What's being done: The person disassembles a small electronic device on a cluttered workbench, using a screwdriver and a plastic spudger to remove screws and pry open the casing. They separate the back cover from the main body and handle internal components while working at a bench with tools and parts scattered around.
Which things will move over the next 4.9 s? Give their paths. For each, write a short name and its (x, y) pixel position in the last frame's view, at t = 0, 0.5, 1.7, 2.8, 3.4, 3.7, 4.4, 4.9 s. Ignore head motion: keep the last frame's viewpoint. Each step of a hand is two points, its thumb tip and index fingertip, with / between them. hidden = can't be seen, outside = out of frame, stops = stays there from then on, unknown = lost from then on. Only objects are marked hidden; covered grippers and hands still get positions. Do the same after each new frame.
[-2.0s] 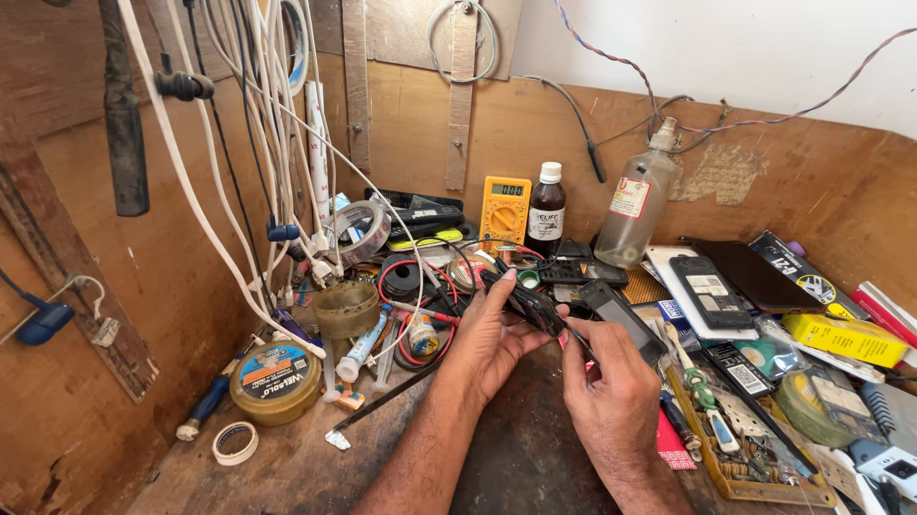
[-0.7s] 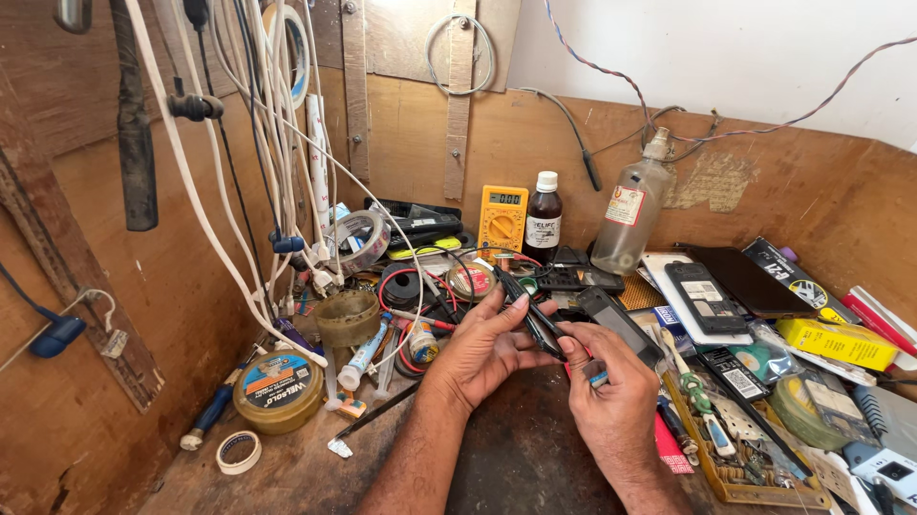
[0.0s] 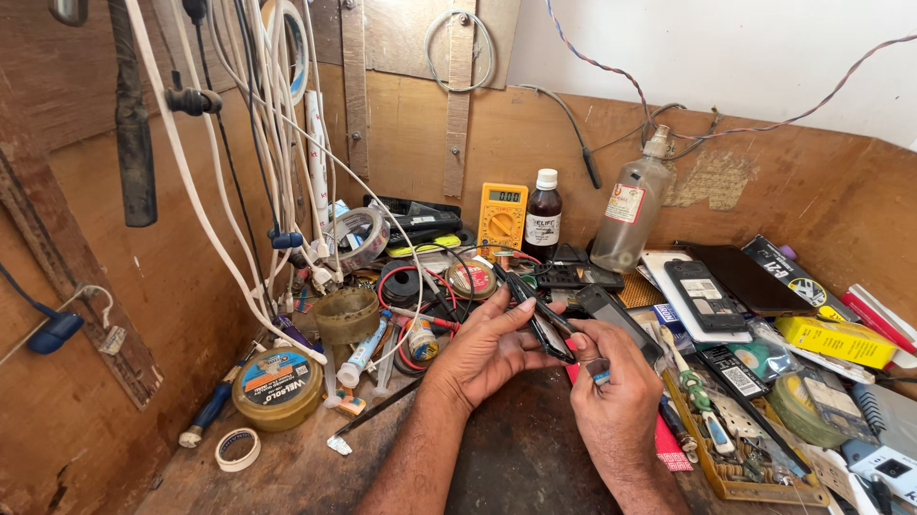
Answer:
black phone front cover with keypad: (537, 310) (537, 309) (540, 307) (546, 306) (528, 299) (538, 295) (521, 313) (519, 318)
flat metal pry tool with white, blue and yellow wrap: (599, 372) (598, 372) (596, 371) (600, 372) (614, 363) (604, 359) (620, 354) (587, 342)
left hand: (527, 301)/(539, 283) (529, 301)/(537, 279) (530, 303)/(539, 280) (531, 310)/(536, 269) (515, 297)/(517, 269) (519, 304)/(517, 264) (534, 301)/(492, 273) (517, 289)/(484, 283)
right hand: (578, 339)/(581, 325) (576, 339)/(578, 325) (580, 337)/(582, 323) (587, 342)/(587, 318) (582, 323)/(596, 324) (566, 331)/(580, 330) (585, 326)/(604, 314) (577, 326)/(573, 292)

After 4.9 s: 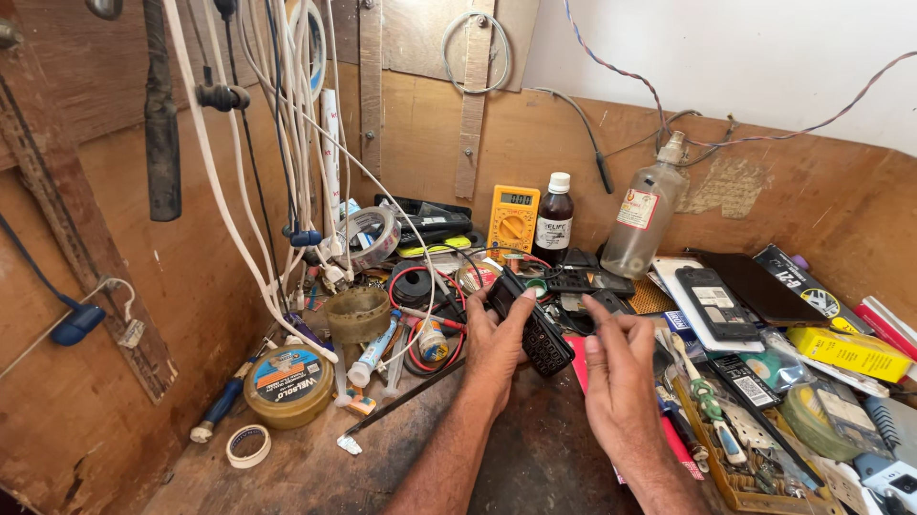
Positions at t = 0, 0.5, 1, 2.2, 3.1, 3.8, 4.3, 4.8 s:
black phone body with screen and white keypad sheet: (533, 322) (544, 318) (546, 319) (550, 321) stops
black phone front cover with keypad: (529, 323) (534, 326) (535, 328) (542, 327) stops
flat metal pry tool with white, blue and yellow wrap: (599, 349) (568, 336) (573, 343) (589, 327) (563, 311) (586, 339) (561, 312) (586, 336)
left hand: (528, 294)/(494, 287) (537, 295)/(503, 285) (542, 299)/(513, 278) (570, 336)/(514, 275) (575, 336)/(528, 275) (573, 340)/(533, 275) (572, 335)/(532, 277) (574, 342)/(538, 275)
right hand: (589, 333)/(586, 299) (574, 347)/(580, 326) (573, 350)/(576, 329) (591, 330)/(594, 315) (566, 316)/(571, 303) (566, 313)/(563, 311) stops

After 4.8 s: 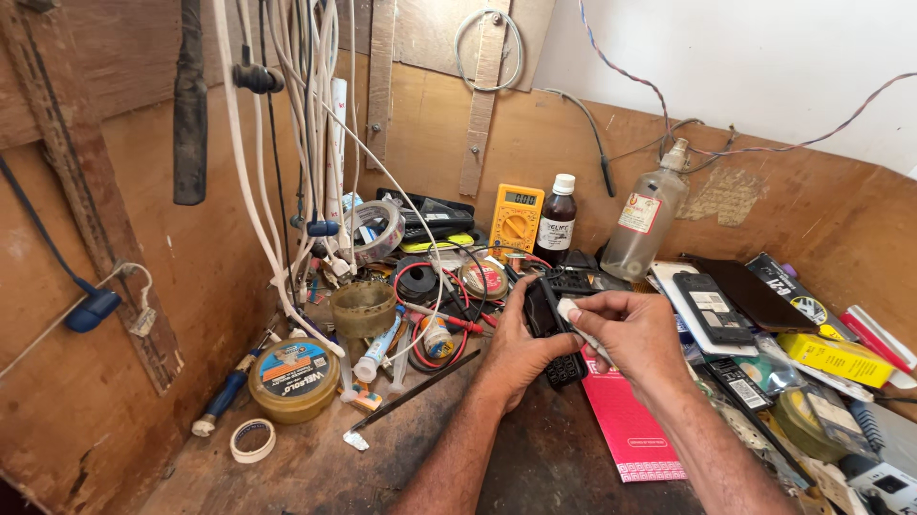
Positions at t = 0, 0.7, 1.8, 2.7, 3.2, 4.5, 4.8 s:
flat metal pry tool with white, blue and yellow wrap: (590, 338) (587, 334) (570, 307) (594, 330) hidden (573, 315) (593, 342)

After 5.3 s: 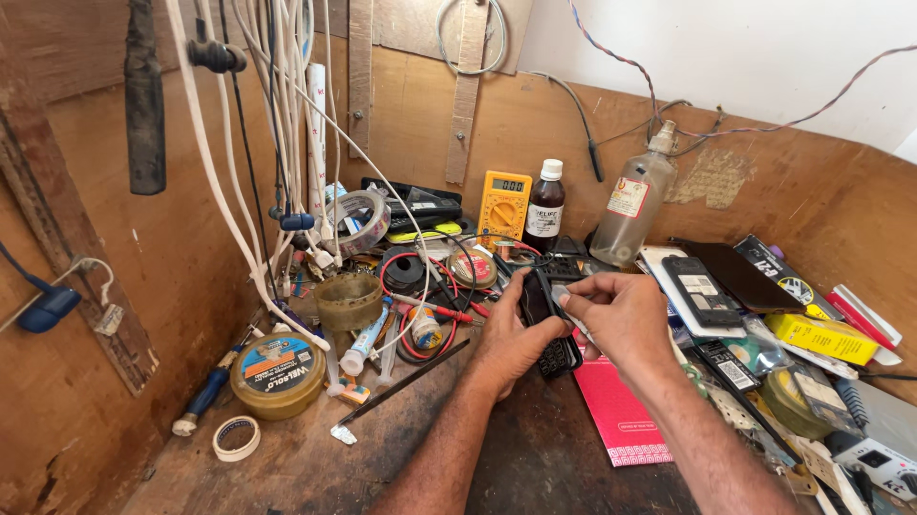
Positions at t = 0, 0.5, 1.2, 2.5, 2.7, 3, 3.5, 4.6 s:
black phone body with screen and white keypad sheet: (555, 315) (555, 315) (559, 313) (559, 311) (556, 306) (541, 298) (547, 289) (609, 308)
black phone front cover with keypad: (546, 322) (547, 322) (549, 322) (549, 317) (547, 314) (535, 301) (538, 290) (534, 308)
flat metal pry tool with white, blue and yellow wrap: (577, 322) (561, 291) (563, 290) (588, 322) (598, 326) (607, 336) hidden (649, 392)
left hand: (564, 327)/(537, 269) (567, 328)/(543, 271) (571, 326)/(539, 267) (567, 323)/(532, 265) (562, 315)/(532, 263) (542, 286)/(533, 261) (550, 295)/(528, 253) (518, 287)/(535, 280)
right hand: (565, 299)/(565, 298) (566, 291)/(571, 286) (566, 293)/(569, 286) (569, 286)/(572, 288) (582, 290)/(582, 295) (570, 309)/(576, 346) (562, 316)/(567, 296) (656, 323)/(615, 343)

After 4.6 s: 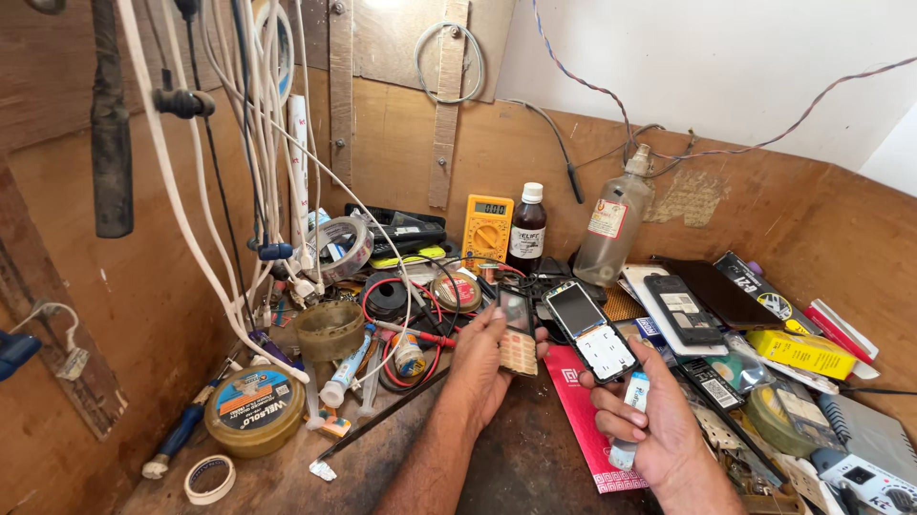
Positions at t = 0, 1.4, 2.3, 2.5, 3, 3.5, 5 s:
black phone body with screen and white keypad sheet: (589, 330) (674, 337) (567, 327) (563, 331) (548, 335) (528, 330) (531, 317)
black phone front cover with keypad: (516, 332) (588, 321) (606, 326) stops
flat metal pry tool with white, blue and yellow wrap: (630, 415) (661, 425) (617, 428) (616, 406) (622, 407) (656, 406) (589, 416)
left hand: (499, 311)/(517, 304) (584, 335)/(566, 320) (556, 329)/(558, 317) (560, 337)/(559, 314) (550, 347)/(547, 320) (563, 345)/(525, 292) (511, 305)/(535, 300)
right hand: (635, 344)/(597, 365) (718, 365)/(669, 357) (624, 354)/(584, 367) (584, 370)/(573, 375) (609, 351)/(573, 377) (633, 366)/(610, 362) (708, 382)/(716, 371)

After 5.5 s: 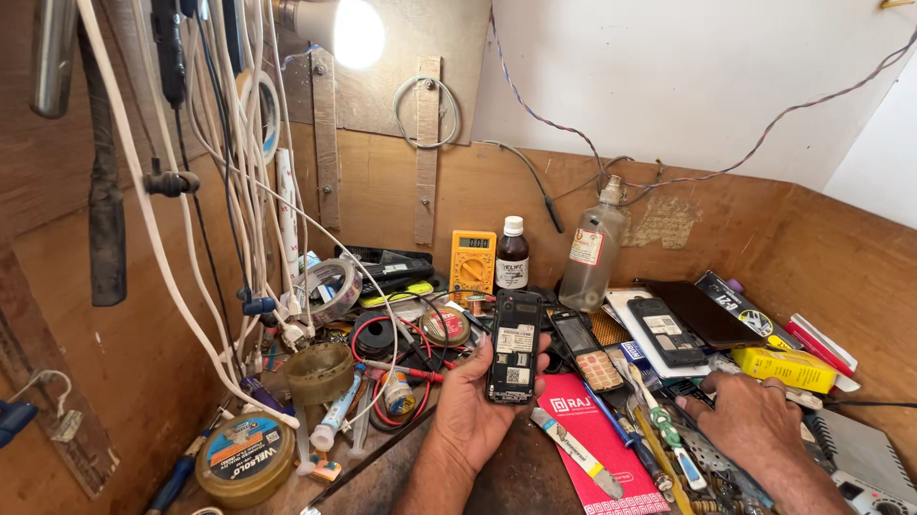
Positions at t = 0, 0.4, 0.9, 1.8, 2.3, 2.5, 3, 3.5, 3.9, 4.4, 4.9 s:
black phone body with screen and white keypad sheet: (514, 348) (519, 349) (510, 349) (514, 351) (508, 350) (508, 350) (508, 350) (512, 353) (515, 356) (502, 355) (515, 379)
black phone battery with white QR label: (691, 395) (699, 401) (713, 409) (587, 360) (578, 347) (575, 348) (583, 356) (578, 363) (581, 358) (586, 382) (630, 409)
left hand: (483, 336)/(525, 328) (487, 337)/(532, 330) (478, 337)/(520, 327) (481, 336)/(516, 337) (484, 337)/(512, 330) (484, 339)/(510, 332) (483, 340)/(507, 331) (486, 337)/(505, 339) (496, 341)/(510, 337) (495, 337)/(501, 341) (542, 376)/(516, 340)
right hand: (682, 407)/(706, 395) (689, 401)/(717, 387) (710, 402)/(734, 403) (609, 347)/(599, 350) (588, 358)/(583, 340) (585, 359)/(579, 345) (588, 365)/(588, 350) (589, 366)/(595, 350) (596, 368)/(592, 352) (597, 369)/(601, 355) (646, 389)/(659, 369)

